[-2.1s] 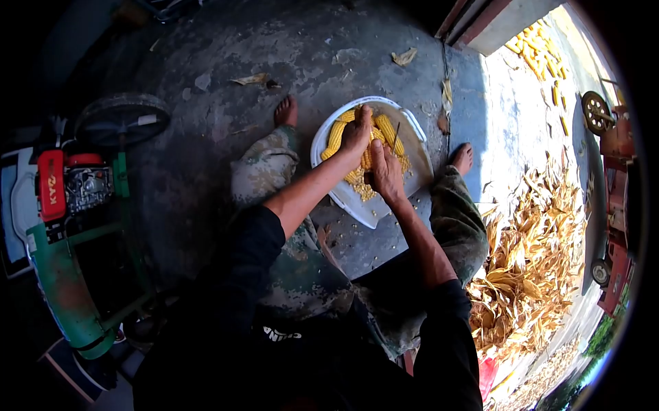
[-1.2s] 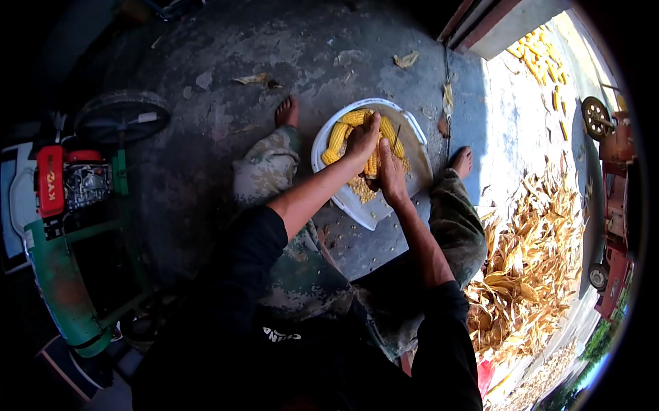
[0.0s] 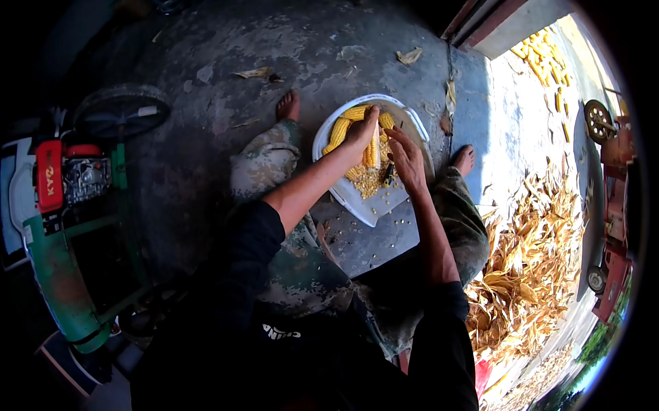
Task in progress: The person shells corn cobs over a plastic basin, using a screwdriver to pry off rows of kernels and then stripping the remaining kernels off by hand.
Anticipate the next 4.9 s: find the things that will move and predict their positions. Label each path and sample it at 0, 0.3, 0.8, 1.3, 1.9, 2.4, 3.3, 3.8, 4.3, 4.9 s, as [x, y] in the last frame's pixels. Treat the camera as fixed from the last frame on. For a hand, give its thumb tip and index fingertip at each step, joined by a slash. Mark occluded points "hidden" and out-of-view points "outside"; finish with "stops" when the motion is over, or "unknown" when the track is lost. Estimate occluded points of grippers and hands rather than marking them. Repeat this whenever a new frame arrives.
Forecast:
yellow corn cob: [373, 144] [369, 139] [378, 127] [370, 128] [376, 143] [378, 145] [371, 134] [372, 140] [368, 138] [374, 136]
left hand: [376, 107]/[381, 123] [366, 100]/[378, 120] [384, 118]/[382, 122] [382, 122]/[377, 124] [382, 112]/[384, 126] [387, 113]/[387, 120] [359, 99]/[376, 122] [370, 107]/[365, 123] [372, 110]/[363, 122] [379, 112]/[371, 119]
right hand: [395, 141]/[392, 132] [395, 140]/[381, 148] [386, 142]/[380, 158] [385, 143]/[375, 156] [388, 138]/[382, 140] [390, 136]/[383, 146] [390, 137]/[375, 145] [389, 138]/[372, 167] stops

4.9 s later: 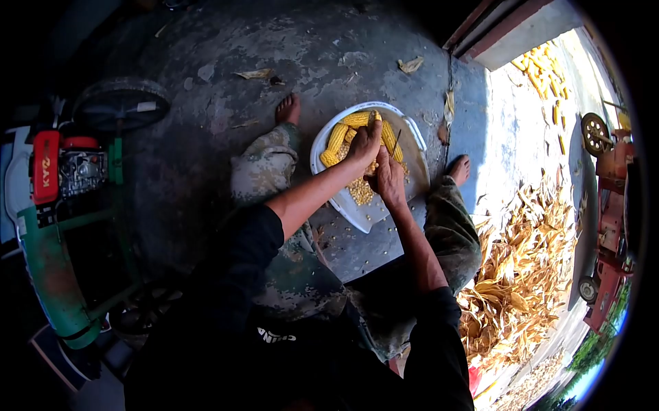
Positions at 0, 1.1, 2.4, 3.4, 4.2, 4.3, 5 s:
yellow corn cob: [374, 144] [388, 145] [389, 152] [391, 154] [388, 155] [389, 155] [382, 166]
left hand: [380, 120]/[371, 126] [399, 147]/[398, 149] [395, 158]/[390, 161] [399, 156]/[389, 159] [396, 155]/[392, 150] [395, 159]/[389, 152] [396, 148]/[397, 159]
right hand: [386, 147]/[373, 172] [411, 145]/[394, 143] [405, 147]/[391, 159] [410, 144]/[393, 154] [404, 147]/[391, 147] stops

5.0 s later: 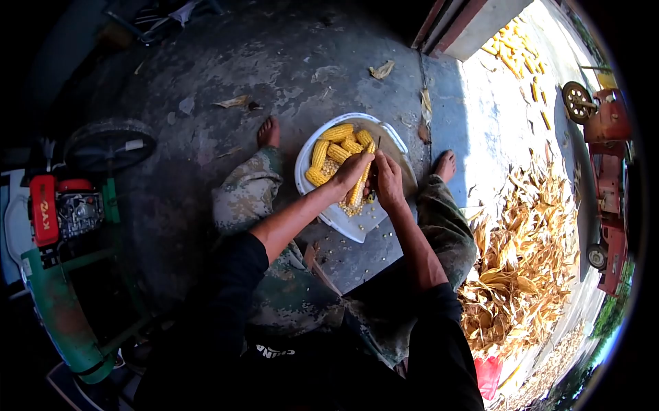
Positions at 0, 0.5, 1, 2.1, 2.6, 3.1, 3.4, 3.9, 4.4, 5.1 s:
yellow corn cob: [361, 176] [360, 178] [362, 172] [360, 170] [358, 172] [367, 171] [372, 162] stops
left hand: [372, 156]/[375, 167] [374, 156]/[375, 166] [373, 164]/[372, 162] [375, 169]/[372, 161] [366, 148]/[371, 152] [376, 155]/[380, 156] [378, 161]/[380, 158] [376, 165]/[376, 153] [379, 167]/[378, 153] [376, 164]/[374, 146]
right hand: [378, 156]/[367, 156] [382, 151]/[371, 161] [378, 159]/[366, 157] [381, 153]/[366, 161] [385, 152]/[376, 145] [382, 153]/[371, 159] [385, 153]/[373, 159] [381, 152]/[367, 158] [379, 159]/[373, 150] [380, 154]/[368, 157]

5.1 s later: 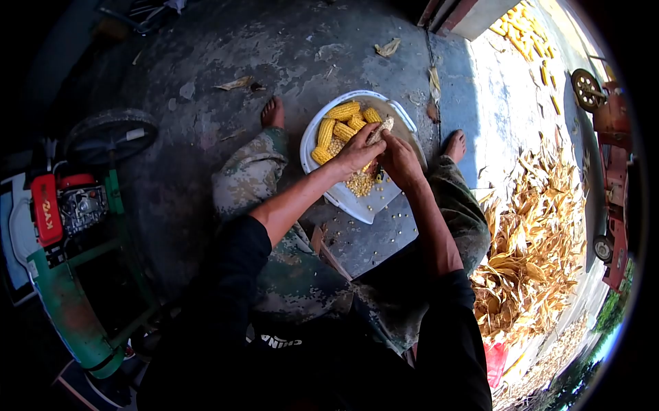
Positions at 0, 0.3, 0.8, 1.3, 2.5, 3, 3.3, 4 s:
yellow corn cob: [378, 137] [374, 133] [367, 133] [357, 131] [353, 134] [352, 127] [352, 130] [371, 158]
left hand: [386, 143]/[383, 124] [384, 144]/[378, 121] [373, 121]/[375, 123] [362, 117]/[359, 124] [361, 113]/[355, 122] [369, 122]/[357, 115] [365, 123]/[354, 119] [370, 118]/[372, 121]
right hand: [390, 133]/[376, 135] [385, 136]/[375, 132] [391, 129]/[378, 126] [372, 138]/[371, 149] [367, 142]/[363, 139] [378, 141]/[372, 136] [393, 134]/[387, 130] [383, 176]/[370, 186]

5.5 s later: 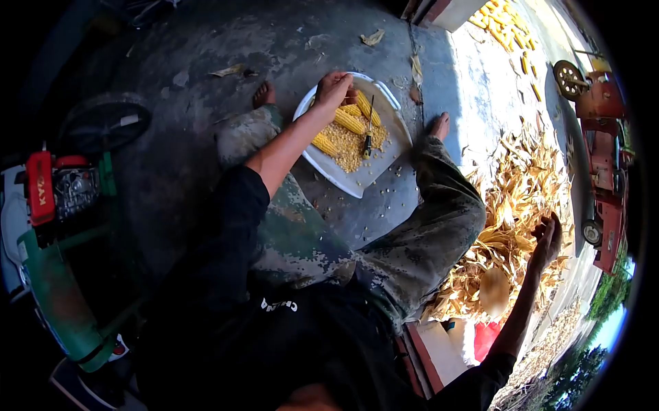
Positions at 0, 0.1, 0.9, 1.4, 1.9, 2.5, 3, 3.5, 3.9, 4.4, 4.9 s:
yellow corn cob: [331, 87] [331, 87] [331, 87] [331, 87] [337, 89] [360, 127] [368, 122] [378, 117] [359, 124] [349, 141] [350, 138]
screwdriver with black and yellow handle: [369, 129] [369, 129] [373, 124] [348, 92] [353, 92] [385, 131] [411, 145] [396, 149] [396, 147] [373, 165] [369, 163]
left hand: [350, 76]/[350, 78] [347, 75]/[347, 77] [312, 66]/[311, 65] [311, 64]/[311, 64] [312, 68]/[312, 66] [353, 136]/[373, 112] [373, 138]/[378, 125] [386, 123]/[385, 123] [353, 114]/[363, 125] [345, 134]/[356, 142] [343, 135]/[355, 143]
right hand: [553, 223]/[553, 213] [502, 161]/[499, 152] [363, 141]/[370, 142] [331, 95]/[331, 102] [331, 90]/[329, 106] [376, 125]/[367, 144] [399, 149]/[397, 155] [400, 156]/[394, 152] [403, 157]/[399, 150] [381, 176]/[382, 169] [376, 173]/[377, 168]

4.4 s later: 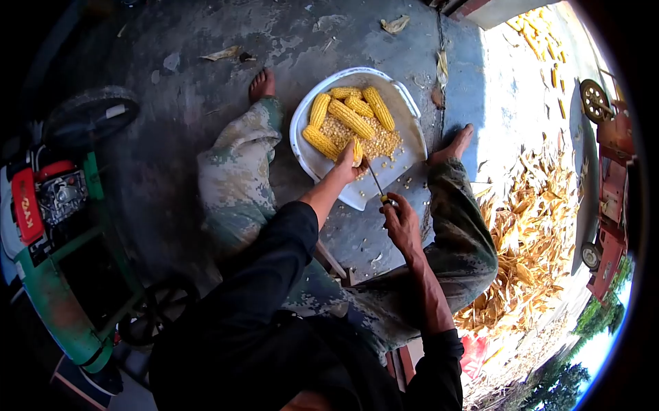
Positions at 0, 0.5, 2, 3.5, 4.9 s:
yellow corn cob: [355, 152] [356, 146] [350, 139] [349, 142] [350, 148]
screwdriver with black and yellow handle: [380, 191] [375, 184] [365, 171] [366, 176] [385, 140]
right hand: [387, 208]/[390, 197] [382, 200]/[384, 192] [368, 177]/[370, 172] [372, 185]/[371, 180] [384, 160]/[392, 152]

